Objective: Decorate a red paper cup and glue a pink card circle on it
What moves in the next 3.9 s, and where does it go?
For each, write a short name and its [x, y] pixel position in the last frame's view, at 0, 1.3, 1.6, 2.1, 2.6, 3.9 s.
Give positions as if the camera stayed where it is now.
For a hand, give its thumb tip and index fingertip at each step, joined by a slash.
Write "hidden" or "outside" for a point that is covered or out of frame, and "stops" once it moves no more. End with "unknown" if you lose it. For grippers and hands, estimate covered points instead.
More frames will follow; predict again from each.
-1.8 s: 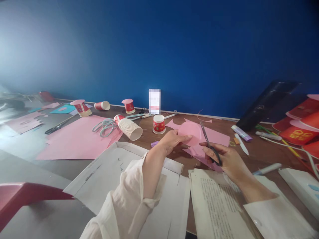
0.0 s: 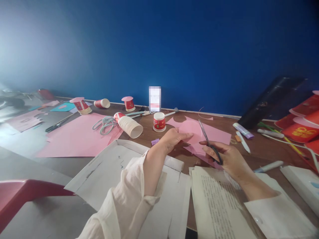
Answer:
left hand: [195, 134]/[192, 134] [196, 134]/[192, 135] [195, 134]/[192, 135] [196, 134]/[192, 134] [192, 130]/[188, 129] [189, 128]/[184, 129]

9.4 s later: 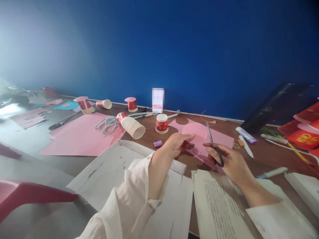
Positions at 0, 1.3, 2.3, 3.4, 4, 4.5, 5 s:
black-handled scissors: [213, 145] [219, 143] [209, 145] [202, 149] stops
pink card circle: [195, 133] [181, 125] [188, 127] [189, 123] [194, 126] stops
left hand: [196, 134]/[190, 136] [182, 129]/[179, 128] [185, 130]/[179, 134] [188, 128]/[184, 130] [194, 130]/[188, 133] [193, 131]/[189, 134] [195, 132]/[191, 132]
right hand: [206, 147]/[204, 146] [214, 146]/[216, 140] [206, 147]/[203, 143] [199, 149]/[194, 149] stops

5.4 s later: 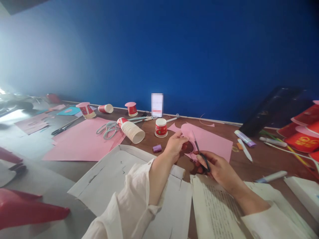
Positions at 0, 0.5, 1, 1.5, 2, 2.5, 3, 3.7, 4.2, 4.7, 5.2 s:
black-handled scissors: [199, 153] [197, 153] [197, 154] [199, 158] [200, 152] [201, 151] [202, 152] [203, 155] [201, 159] stops
pink card circle: [190, 132] [181, 131] [182, 133] [183, 129] [187, 127] [194, 129] [193, 129] [186, 127] [187, 128] [190, 132] [183, 132]
left hand: [192, 138]/[188, 137] [183, 127]/[182, 131] [185, 131]/[179, 136] [179, 131]/[176, 130] [186, 133]/[183, 132] [192, 135]/[187, 138] [189, 134]/[185, 138] [183, 132]/[181, 134] [185, 134]/[182, 137] [187, 137]/[184, 138] [189, 140]/[187, 139]
right hand: [195, 155]/[191, 154] [196, 160]/[194, 154] [200, 162]/[196, 154] [195, 161]/[192, 154] [196, 156]/[193, 152] [197, 153]/[194, 151] [197, 155]/[195, 150] [207, 160]/[208, 158] [203, 163]/[209, 165] [192, 127]/[190, 126] [160, 112]/[158, 114]

